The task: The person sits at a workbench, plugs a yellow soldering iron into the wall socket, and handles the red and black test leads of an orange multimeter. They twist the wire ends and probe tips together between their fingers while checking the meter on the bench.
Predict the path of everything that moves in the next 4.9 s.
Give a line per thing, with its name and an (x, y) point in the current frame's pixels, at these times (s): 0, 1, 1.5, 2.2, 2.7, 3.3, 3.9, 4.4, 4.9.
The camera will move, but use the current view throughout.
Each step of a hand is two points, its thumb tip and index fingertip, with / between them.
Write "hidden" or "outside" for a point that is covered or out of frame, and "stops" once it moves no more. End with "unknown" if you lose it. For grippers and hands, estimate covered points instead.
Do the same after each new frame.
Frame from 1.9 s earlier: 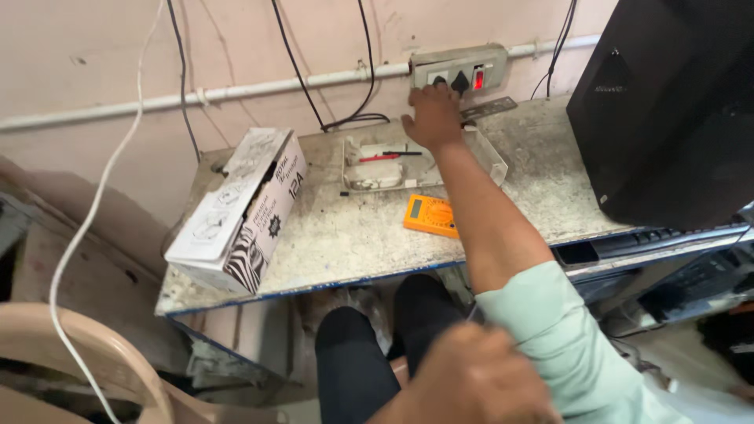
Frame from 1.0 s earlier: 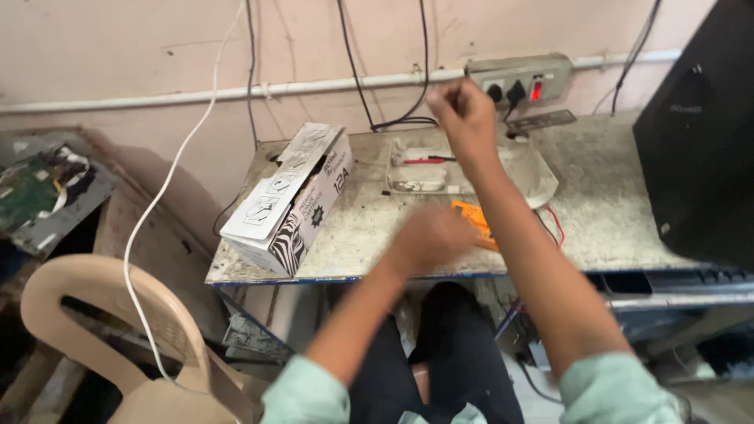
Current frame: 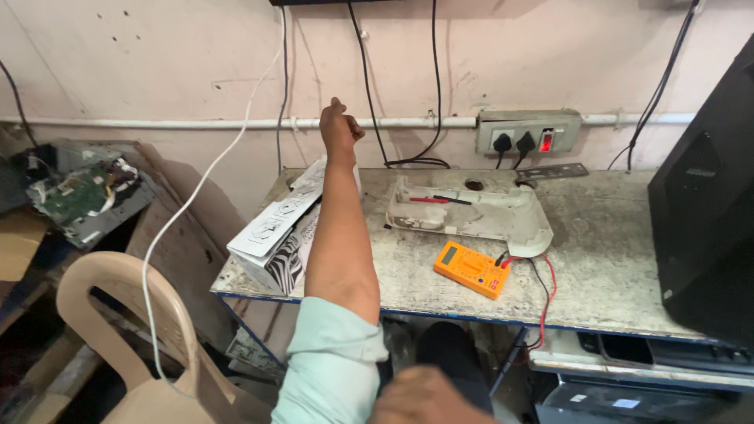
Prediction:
white toner cartridge box: (280, 233) (280, 233) (280, 233) (298, 221) (295, 225) (287, 222) (296, 220) (300, 204) (306, 204)
yellow soldering iron with cord: hidden hidden hidden hidden hidden hidden (322, 173) (400, 238) (376, 248)
black soldering iron stand with coil: hidden hidden hidden hidden hidden hidden (331, 173) (415, 252) (402, 273)
left hand: (337, 74)/(350, 87) (371, 132)/(367, 135) (279, 248)/(227, 204) (260, 248)/(235, 227) (222, 223)/(187, 216) (286, 256)/(267, 224) (283, 256)/(217, 230) (269, 243)/(215, 215) (279, 244)/(259, 218)
right hand: outside/(380, 421) outside (500, 268)/(516, 257) (480, 260)/(485, 260) (288, 221)/(281, 204) (305, 219)/(310, 207) (323, 160)/(324, 158) (394, 230)/(386, 223) (391, 261)/(372, 239)

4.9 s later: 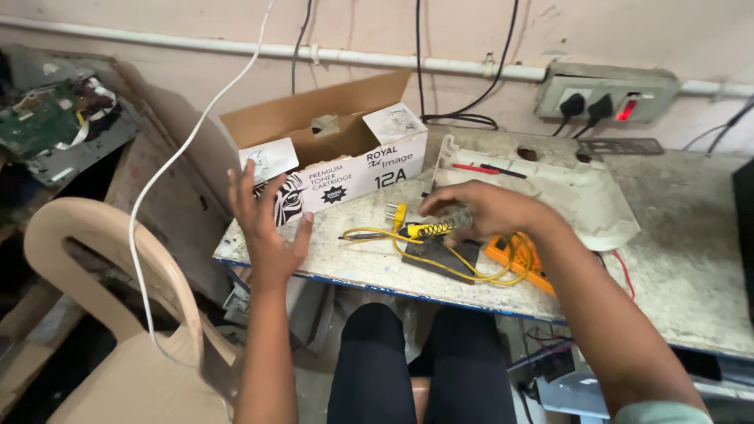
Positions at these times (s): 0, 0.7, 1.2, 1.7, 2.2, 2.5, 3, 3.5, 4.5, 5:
yellow soldering iron with cord: (430, 228) (463, 197) (580, 169) (570, 167) (543, 178) (542, 186) (487, 190) (457, 227) (442, 222) (488, 203)
black soldering iron stand with coil: (442, 252) (427, 253) (427, 253) (427, 253) (427, 253) (427, 253) (427, 253) (427, 253) (417, 263) (424, 253)
left hand: (308, 212)/(285, 178) (340, 230)/(335, 215) (342, 229)/(334, 219) (343, 231)/(335, 221) (342, 230)/(335, 220) (345, 233)/(336, 221) (351, 247)/(336, 222) (347, 267)/(349, 244) (370, 324)/(368, 321) (356, 252)/(377, 226)
right hand: (447, 247)/(424, 216) (494, 197)/(484, 179) (631, 151)/(613, 142) (621, 151)/(604, 141) (593, 160)/(584, 150) (593, 170)/(587, 163) (530, 178)/(519, 158) (501, 211)/(500, 176) (447, 237)/(428, 234) (453, 236)/(430, 232)

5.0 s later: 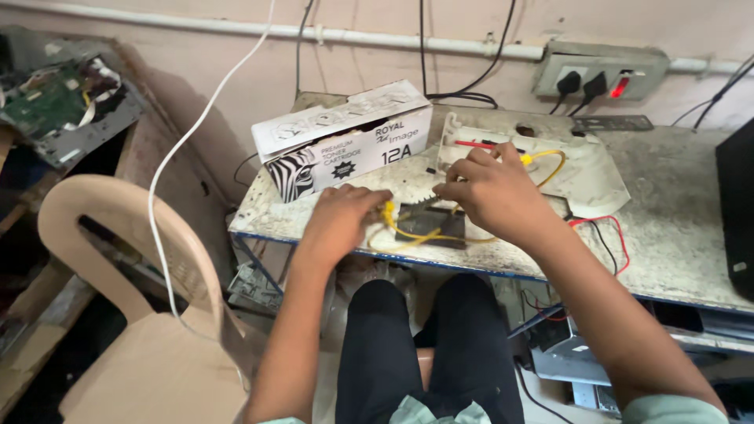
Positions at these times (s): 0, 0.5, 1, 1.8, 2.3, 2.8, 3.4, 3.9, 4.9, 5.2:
black soldering iron stand with coil: (431, 223) (428, 237) (439, 237) stops
left hand: (370, 218)/(390, 193) (408, 245)/(407, 237) (406, 248)/(403, 241) (440, 296)/(426, 270) (365, 227)/(381, 208) (376, 149)/(384, 141) (419, 193)/(412, 161) (401, 181)/(399, 168) (409, 189)/(407, 174) (407, 191)/(406, 176)
right hand: (463, 199)/(441, 195) (446, 252)/(437, 226) (454, 265)/(468, 243) (475, 246)/(477, 231) (619, 185)/(609, 178) (746, 174)/(726, 166) outside (609, 76)/(628, 75) (561, 83)/(588, 69) (561, 81)/(589, 71)

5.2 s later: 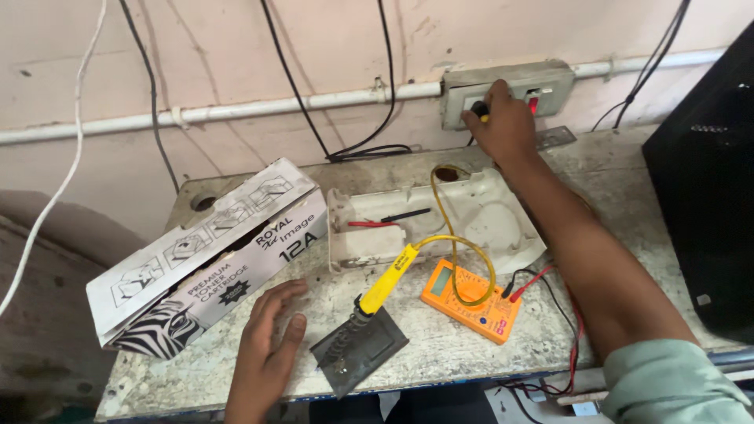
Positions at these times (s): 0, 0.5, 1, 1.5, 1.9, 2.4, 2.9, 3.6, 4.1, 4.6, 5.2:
black power plug: hidden hidden (506, 114) (508, 111) (508, 112) (508, 112) (508, 114) (484, 141) stops
left hand: (305, 316)/(302, 291) (304, 314)/(303, 289) (306, 316)/(303, 290) (306, 316)/(302, 290) (305, 319)/(301, 293) (387, 196)/(394, 154) (462, 114)/(481, 69) stops
right hand: (464, 116)/(491, 101) (461, 121)/(487, 103) (499, 112)/(527, 109) (495, 111)/(520, 105) (492, 112)/(520, 107) (492, 108)/(524, 101) (494, 107)/(526, 102) (529, 129)/(540, 98) (509, 125)/(513, 107) (514, 117)/(525, 110) (506, 105)/(512, 116)

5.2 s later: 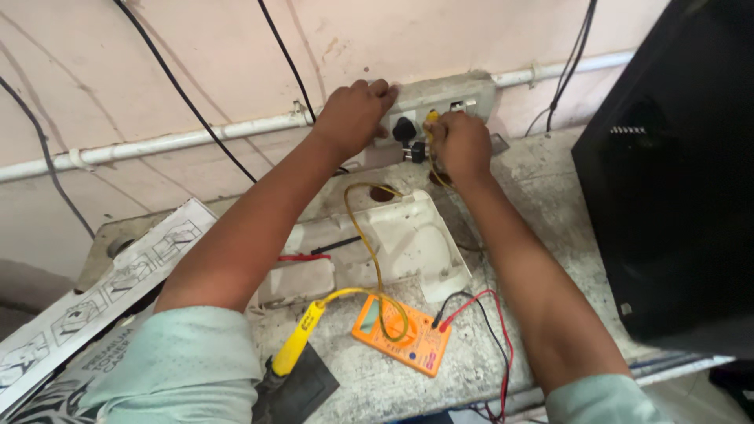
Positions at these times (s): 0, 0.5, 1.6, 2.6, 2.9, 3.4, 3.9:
yellow soldering iron with cord: (296, 342) (296, 342) (304, 290) (310, 281) stops
black soldering iron stand with coil: (298, 383) (298, 383) (298, 322) (299, 297) stops
orange multimeter: (401, 333) (401, 333) (401, 333) (356, 408) (325, 403) (311, 410) (251, 418)
white plastic tray-like cover: (371, 253) (371, 253) (490, 288) (482, 334) stops
red test lead wire: (510, 347) (510, 347) (510, 347) outside outside outside outside
black test lead wire: (498, 347) (498, 347) (498, 347) hidden hidden hidden outside
left hand: (382, 135)/(393, 88) (159, 265)/(135, 248) (283, 393)/(237, 325) outside outside/(302, 421) outside/(301, 407) outside/(236, 407)
right hand: (426, 119)/(435, 129) (416, 109)/(438, 114) (590, 324)/(608, 305) outside outside outside/(327, 416) (254, 423)/(265, 404)

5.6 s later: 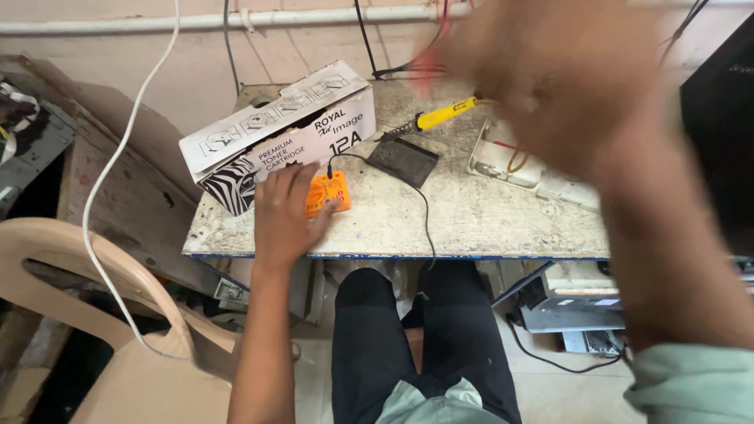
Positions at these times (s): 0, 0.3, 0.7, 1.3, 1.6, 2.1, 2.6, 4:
red test lead wire: (436, 41) (398, 221) (377, 247) (375, 240) (387, 237) (386, 258) (384, 261) (380, 255)
left hand: (336, 205)/(313, 166) (377, 246)/(393, 226) (383, 176)/(396, 171) (369, 155)/(386, 158) (386, 159)/(396, 161) (383, 182)/(394, 188) (389, 185)/(400, 193) (385, 186)/(395, 199)
right hand: (497, 26)/(497, 21) (415, 308)/(394, 294) (405, 354)/(396, 344) (423, 326)/(418, 324) (425, 180)/(433, 141) (426, 188)/(429, 174) (426, 196)/(429, 186) (433, 197)/(444, 175)

